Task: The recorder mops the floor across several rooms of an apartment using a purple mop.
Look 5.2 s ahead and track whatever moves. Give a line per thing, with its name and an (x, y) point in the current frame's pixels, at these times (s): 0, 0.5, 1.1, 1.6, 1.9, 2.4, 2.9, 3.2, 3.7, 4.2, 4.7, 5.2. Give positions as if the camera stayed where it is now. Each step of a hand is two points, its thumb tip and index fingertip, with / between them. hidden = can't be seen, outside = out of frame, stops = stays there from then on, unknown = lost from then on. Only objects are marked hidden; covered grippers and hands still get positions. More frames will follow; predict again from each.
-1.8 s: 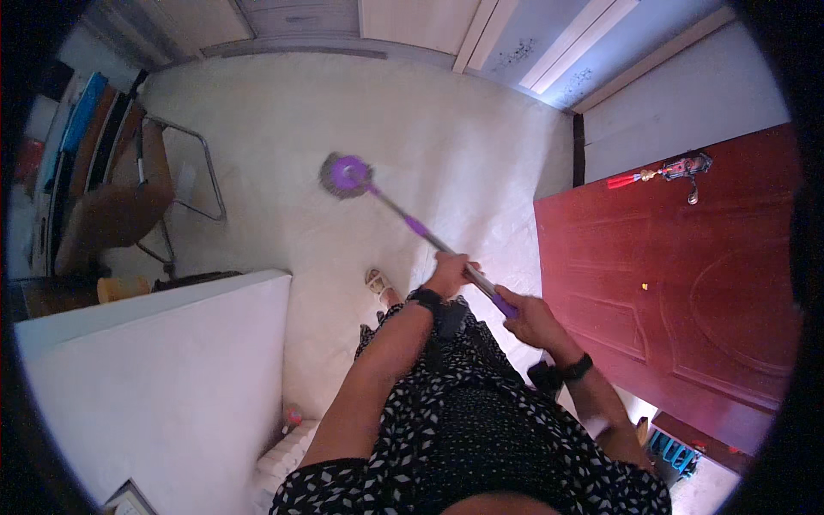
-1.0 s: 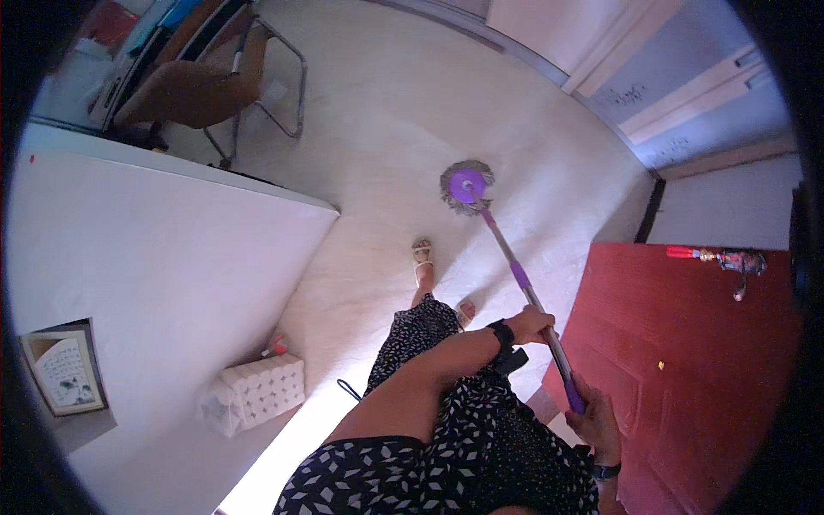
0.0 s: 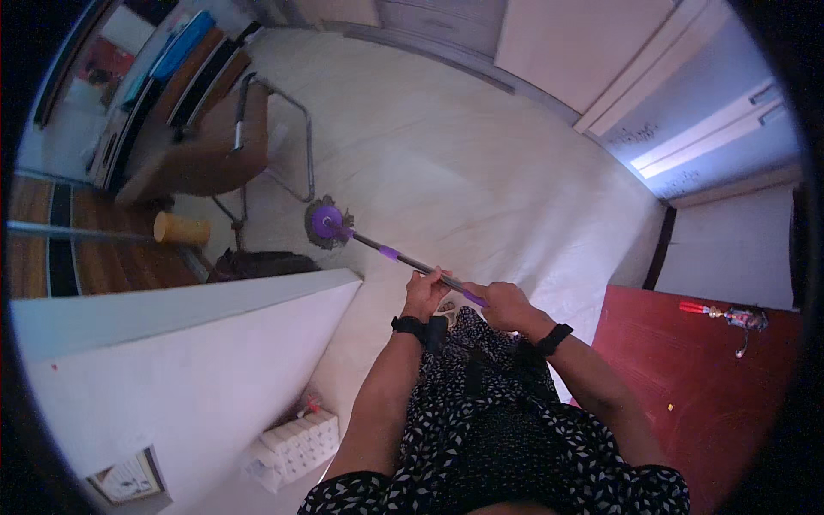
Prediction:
purple spin mop: (388, 251) (481, 215) (404, 149) (406, 123) (485, 131) (468, 91) (388, 97) (425, 100) (577, 167) (630, 232) (661, 216) (663, 280)
left hand: (436, 270)/(437, 268) (527, 241)/(522, 243) (446, 172)/(448, 171) (464, 143)/(465, 149) (540, 174)/(530, 180) (509, 125)/(493, 127) (433, 116)/(424, 118) (460, 134)/(452, 135) (578, 215)/(567, 206) (612, 274)/(608, 264) (646, 259)/(643, 250) (644, 323)/(634, 304)
right hand: (486, 309)/(464, 285) (585, 287)/(568, 264) (497, 192)/(475, 172) (513, 150)/(494, 131) (566, 202)/(565, 173) (532, 145)/(524, 123) (470, 126)/(448, 111) (509, 143)/(490, 119) (592, 267)/(599, 236) (604, 324)/(625, 297) (661, 296)/(669, 280) (663, 339)/(669, 332)

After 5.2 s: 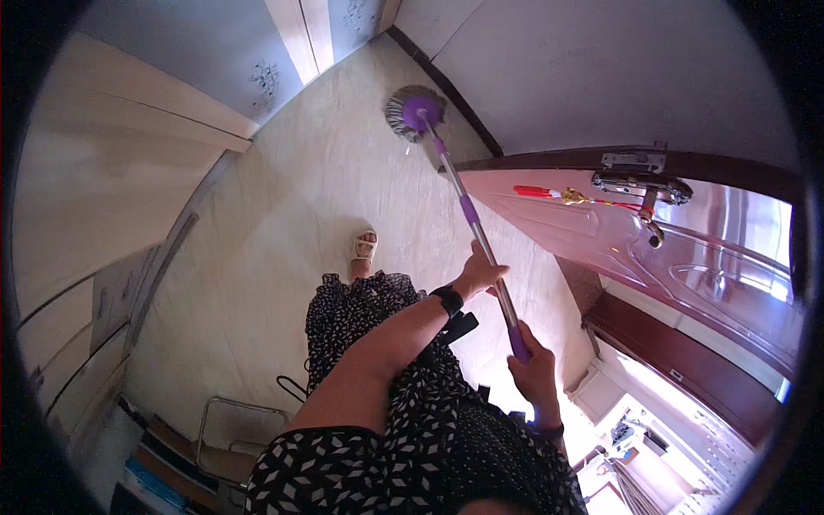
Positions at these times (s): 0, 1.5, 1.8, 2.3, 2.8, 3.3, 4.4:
purple spin mop: (469, 210) (474, 312) (534, 336) (500, 343) (328, 378) (372, 379) (564, 374)
left hand: (500, 264)/(473, 242) (491, 314)/(486, 316) (548, 345)/(543, 348) (526, 336)/(523, 341) (335, 348)/(337, 351) (373, 344)/(372, 349) (564, 377)/(562, 380)
right hand: (516, 360)/(523, 322) (568, 392)/(559, 373) (590, 436)/(585, 422) (582, 443)/(582, 419) (429, 426)/(413, 418) (471, 415)/(457, 408) (588, 457)/(594, 441)

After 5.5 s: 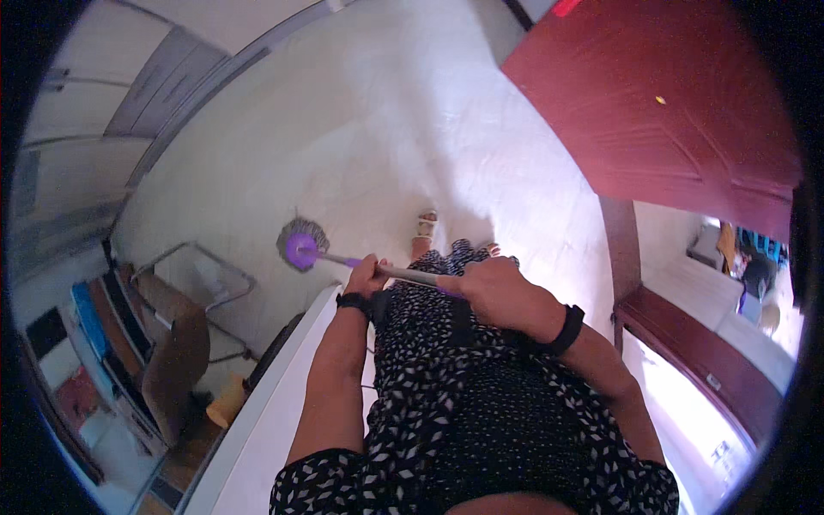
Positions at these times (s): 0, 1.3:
purple spin mop: (353, 263) (595, 293)
left hand: (387, 265)/(384, 266) (571, 294)/(569, 295)
right hand: (472, 290)/(453, 280) (618, 398)/(624, 379)

